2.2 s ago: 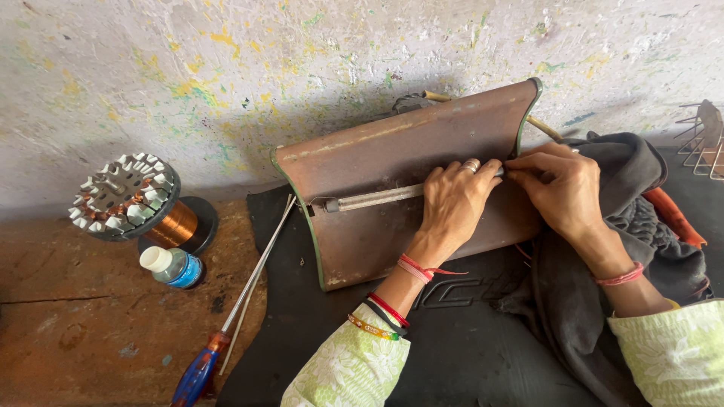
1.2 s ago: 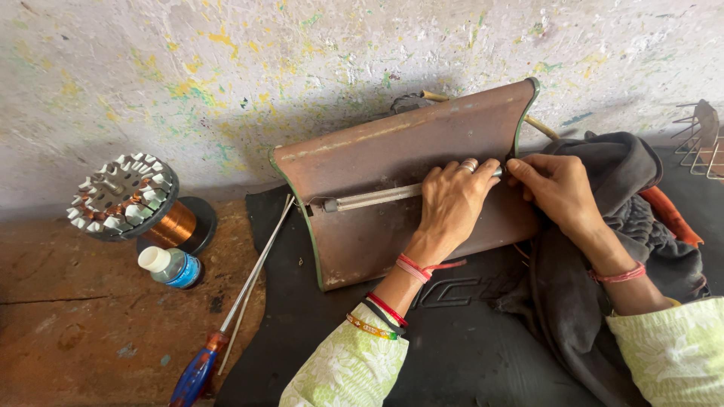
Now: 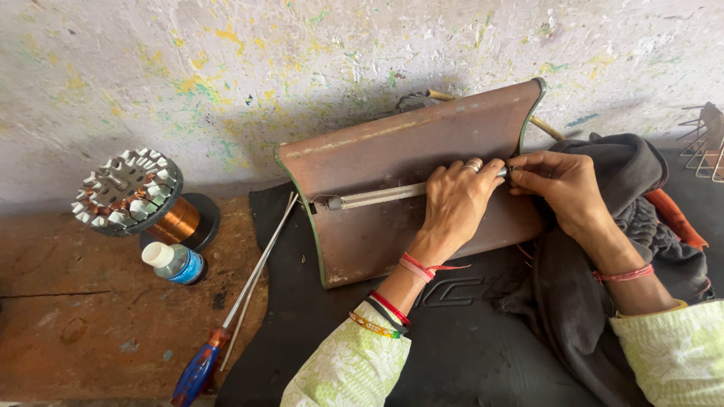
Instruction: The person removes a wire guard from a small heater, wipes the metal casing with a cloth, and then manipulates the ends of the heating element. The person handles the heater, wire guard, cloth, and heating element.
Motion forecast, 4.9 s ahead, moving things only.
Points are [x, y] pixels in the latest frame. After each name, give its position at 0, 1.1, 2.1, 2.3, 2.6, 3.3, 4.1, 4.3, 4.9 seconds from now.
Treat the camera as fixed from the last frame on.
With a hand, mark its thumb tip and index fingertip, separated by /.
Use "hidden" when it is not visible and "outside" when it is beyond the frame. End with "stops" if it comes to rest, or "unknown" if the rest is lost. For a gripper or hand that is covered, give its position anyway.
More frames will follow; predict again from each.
tubular heating element with metal end caps: [417, 189] [417, 189] [416, 189] [416, 189] [414, 188] [409, 189] [416, 180] [410, 179] [427, 175]
left hand: [501, 178]/[498, 162] [501, 177]/[497, 161] [499, 180]/[496, 162] [498, 182]/[494, 161] [492, 177]/[493, 161] [487, 178]/[487, 164] [450, 163]/[441, 152] [337, 161]/[333, 163] [314, 185]/[310, 177]
right hand: [513, 172]/[508, 160] [520, 154]/[509, 153] [516, 164]/[512, 157] [539, 150]/[524, 151] [510, 166]/[511, 162] [505, 169]/[512, 162] [510, 162]/[515, 150] [490, 165]/[494, 158] [358, 203]/[356, 179]

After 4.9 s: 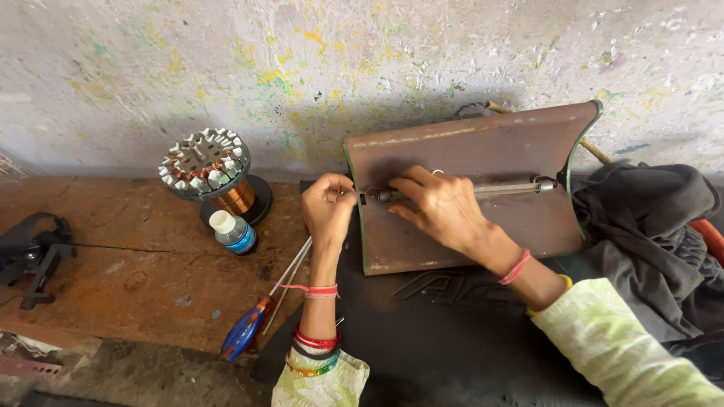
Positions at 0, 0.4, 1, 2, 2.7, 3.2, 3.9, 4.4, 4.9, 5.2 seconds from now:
left hand: [355, 188]/[352, 180] [377, 196]/[342, 163] [377, 199]/[344, 158] [377, 200]/[343, 152] [377, 200]/[344, 156] [368, 194]/[343, 160] [367, 193]/[343, 160] [376, 194]/[341, 154] [382, 203]/[374, 167] [392, 194]/[390, 184]
right hand: [395, 210]/[396, 186] [387, 210]/[388, 188] [401, 210]/[404, 190] [406, 203]/[410, 180] [440, 204]/[441, 188] [443, 201]/[443, 187] [447, 194]/[448, 181] [450, 198]/[450, 183] [449, 197]/[449, 182] [446, 203]/[448, 182]

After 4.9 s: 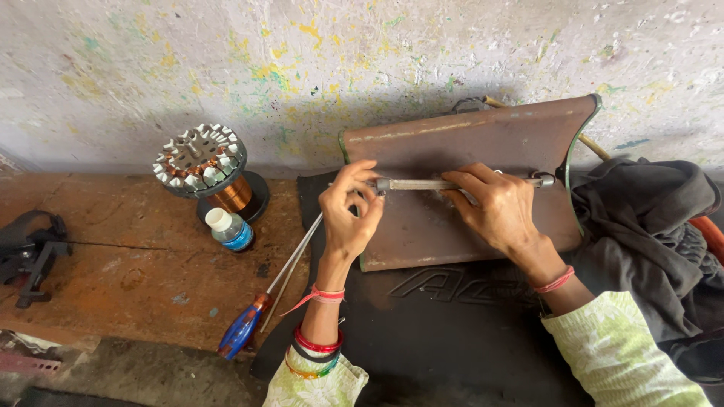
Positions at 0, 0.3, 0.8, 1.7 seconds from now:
tubular heating element with metal end caps: [465, 184] [461, 187] [458, 188] [446, 191]
left hand: [381, 198]/[372, 162] [391, 189]/[389, 179] [387, 191]/[386, 183] [374, 192]/[374, 183]
right hand: [448, 192]/[448, 177] [445, 198]/[447, 176] [556, 193]/[554, 165] [530, 197]/[530, 177]

